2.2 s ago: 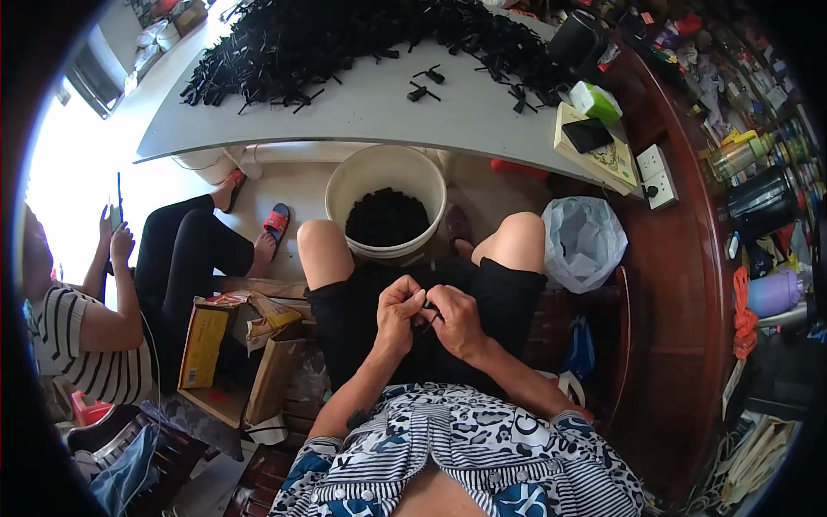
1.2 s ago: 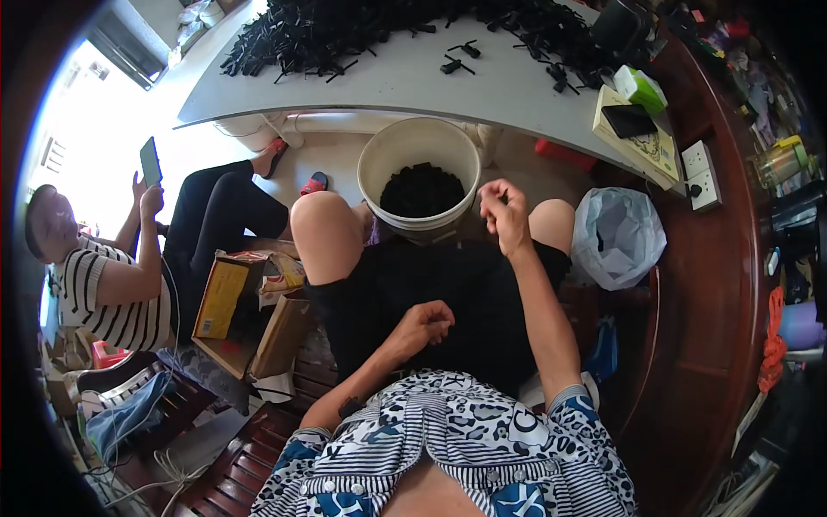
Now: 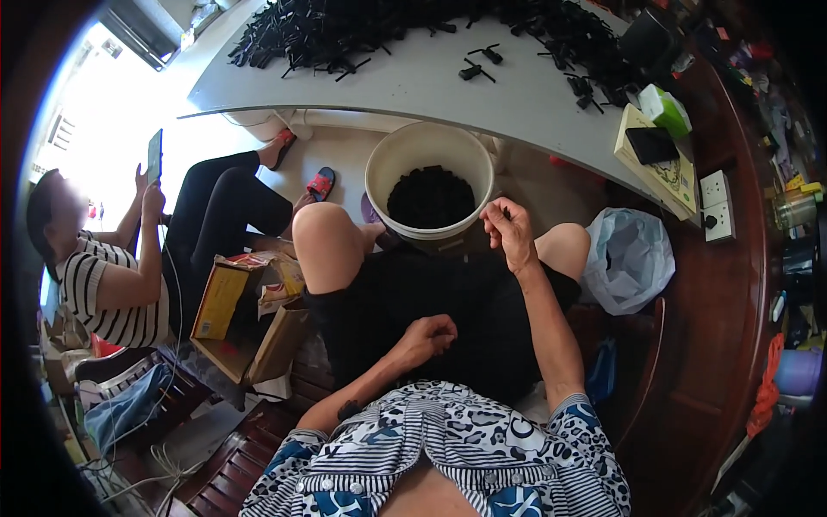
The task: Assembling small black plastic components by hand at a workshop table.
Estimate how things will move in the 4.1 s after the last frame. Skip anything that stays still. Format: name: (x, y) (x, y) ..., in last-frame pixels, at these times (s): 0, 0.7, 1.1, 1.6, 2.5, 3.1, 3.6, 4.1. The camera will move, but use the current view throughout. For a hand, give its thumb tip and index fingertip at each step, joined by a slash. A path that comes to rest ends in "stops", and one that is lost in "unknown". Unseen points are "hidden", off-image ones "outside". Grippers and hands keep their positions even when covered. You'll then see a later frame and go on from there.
small metal trimming knife: (505, 213) (510, 228) (502, 223) (485, 242) (447, 285) hidden hidden hidden
left hand: (452, 338)/(454, 338) (452, 343)/(454, 340) (447, 336)/(450, 333) (445, 279)/(458, 283) (438, 280)/(435, 279) (465, 292)/(465, 284) (465, 274)/(460, 267) (458, 262)/(452, 257)
right hand: (490, 202)/(485, 219) (496, 216)/(491, 233) (487, 214)/(484, 229) (463, 232)/(440, 236) (452, 289)/(451, 281) (456, 297)/(466, 294) (456, 275)/(465, 275) (453, 266)/(463, 266)

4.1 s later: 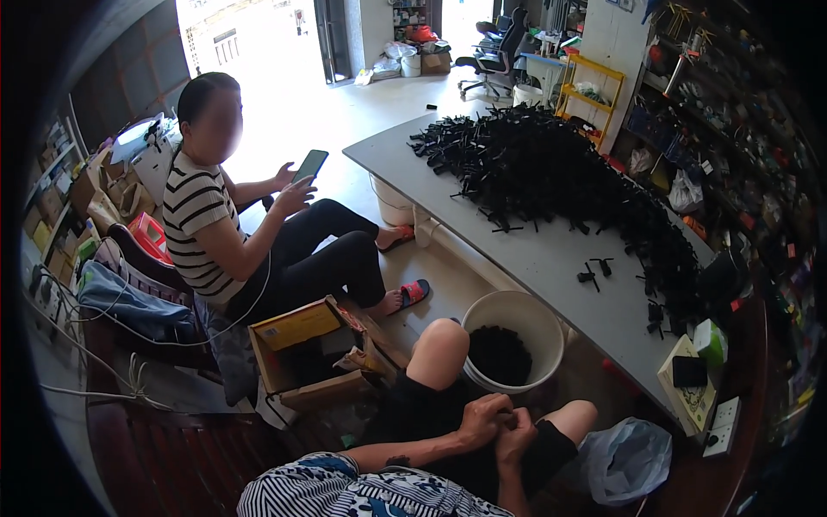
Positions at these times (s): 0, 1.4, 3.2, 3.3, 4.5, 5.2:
small metal trimming knife: hidden hidden (572, 298) (576, 298) hidden (594, 305)
black plastic part with stems: (585, 277) (585, 277) (562, 289) (561, 287) (566, 272) (563, 290)
black plastic part with stems: (605, 268) (605, 268) hidden hidden (575, 298) hidden
left hand: (509, 413)/(507, 408) (513, 399)/(508, 405) (565, 296)/(564, 292) (563, 293)/(564, 291) (558, 272)/(565, 274) (555, 297)/(560, 293)
right hand: (501, 415)/(508, 418) (500, 407)/(507, 407) (572, 296)/(576, 294) (571, 294)/(576, 293) (567, 296)/(562, 294) (571, 294)/(576, 298)

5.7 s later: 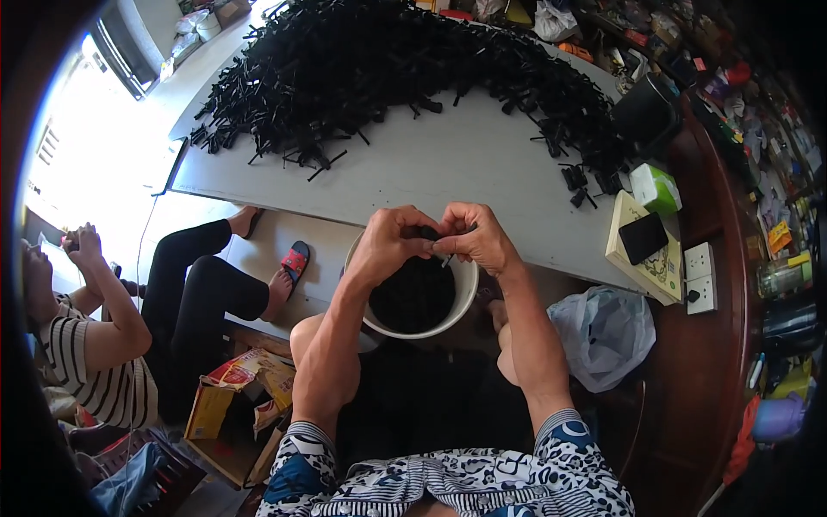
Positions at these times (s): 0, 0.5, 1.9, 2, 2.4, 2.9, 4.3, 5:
small metal trimming knife: (468, 229) hidden (454, 235) (453, 240) (470, 229) hidden hidden hidden
black plastic part with stems: hidden hidden hidden hidden hidden (440, 220) (415, 215) (439, 214)
left hand: (429, 245)/(436, 231) (426, 223)/(424, 217) (434, 213)/(426, 232) (434, 211)/(424, 232) (419, 243)/(417, 242) (446, 229)/(447, 226) (417, 222)/(421, 216) (429, 219)/(429, 212)
right hand: (432, 249)/(445, 237) (425, 233)/(440, 230) (418, 236)/(434, 228) (420, 236)/(437, 229) (435, 227)/(445, 227) (452, 204)/(428, 198) (424, 211)/(427, 218) (452, 194)/(443, 218)

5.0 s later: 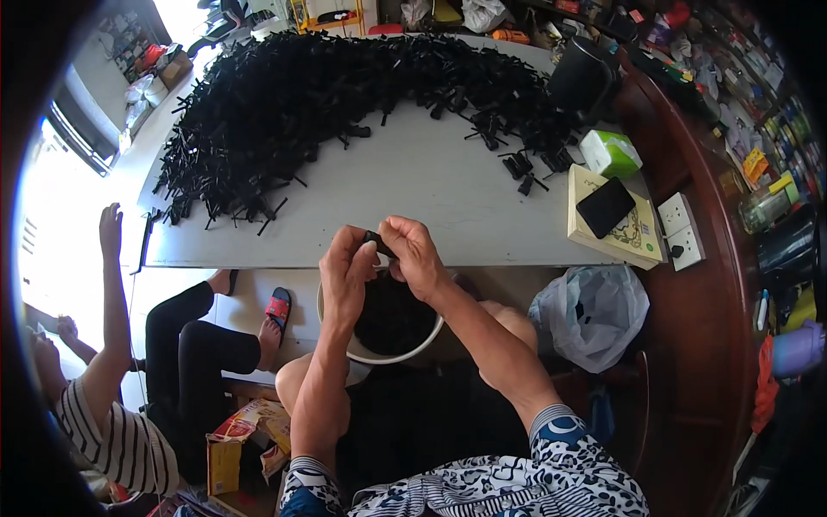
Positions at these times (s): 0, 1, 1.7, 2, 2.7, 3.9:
black plastic part with stems: (377, 242) (366, 258) (369, 264) (365, 264) hidden hidden
bunch of black plastic parts: hidden hidden hidden hidden (493, 98) (371, 181)
left hand: (370, 249)/(369, 242) (359, 257)/(359, 264) (357, 247)/(359, 265) (354, 247)/(359, 265) (378, 269)/(376, 266) (404, 269)/(403, 256)
right hand: (384, 220)/(382, 245) (371, 267)/(360, 250) (367, 272)/(375, 260) (363, 276)/(372, 265) (471, 103)/(486, 79) (461, 139)/(468, 121)

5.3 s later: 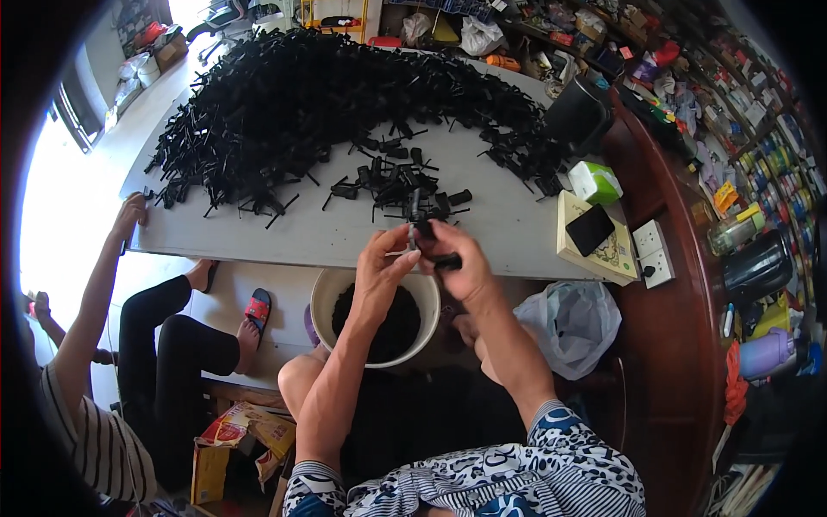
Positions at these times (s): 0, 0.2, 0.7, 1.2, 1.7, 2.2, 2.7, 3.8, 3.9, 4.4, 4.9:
black plastic part with stems: (420, 227) (414, 237) (348, 235) (397, 266) (391, 275) (399, 258) (390, 261) hidden hidden hidden hidden
black plastic part with stems: (447, 261) (433, 272) (431, 291) (442, 295) (439, 298) (435, 300) (432, 302) hidden hidden (405, 266) (391, 273)
left hand: (415, 252)/(412, 227) (419, 262)/(410, 229) (333, 226)/(347, 227) (384, 258)/(390, 256) (387, 270)/(390, 268) (390, 256)/(393, 247) (390, 277)/(384, 267) (383, 274)/(378, 277) (382, 286)/(380, 281) (396, 269)/(399, 265) (388, 275)/(389, 265)
right hand: (442, 221)/(423, 226) (426, 231)/(407, 240) (411, 259)/(398, 264) (408, 263)/(416, 263) (389, 277)/(399, 273) (394, 267)/(404, 259) (395, 269)/(395, 269) (388, 271)/(402, 262) (397, 254)/(406, 254) (417, 240)/(406, 243) (400, 283)/(408, 271)

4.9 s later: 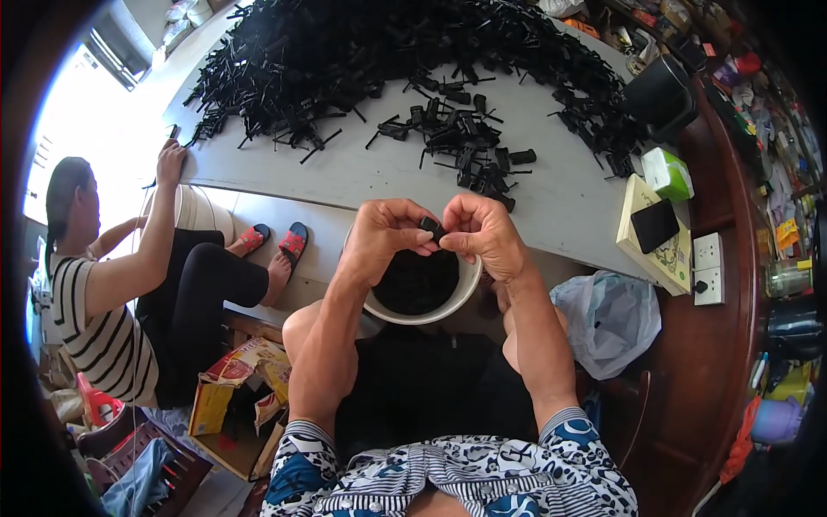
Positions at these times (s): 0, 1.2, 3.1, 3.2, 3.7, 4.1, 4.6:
handful of black plastic parts: hidden hidden (506, 162) (504, 163) (575, 168) (462, 217) (437, 235)
left hand: (428, 229)/(431, 219) (443, 238)/(458, 207) (420, 252)/(412, 239) (418, 250)/(412, 236) (424, 241)/(424, 233) (413, 190)/(421, 181) (424, 230)/(426, 208)
right hand: (439, 242)/(450, 230) (475, 205)/(476, 202) (491, 170)/(503, 154) (492, 169)/(505, 156) (602, 147)/(575, 140) (473, 171)/(450, 197) (437, 191)/(422, 221)

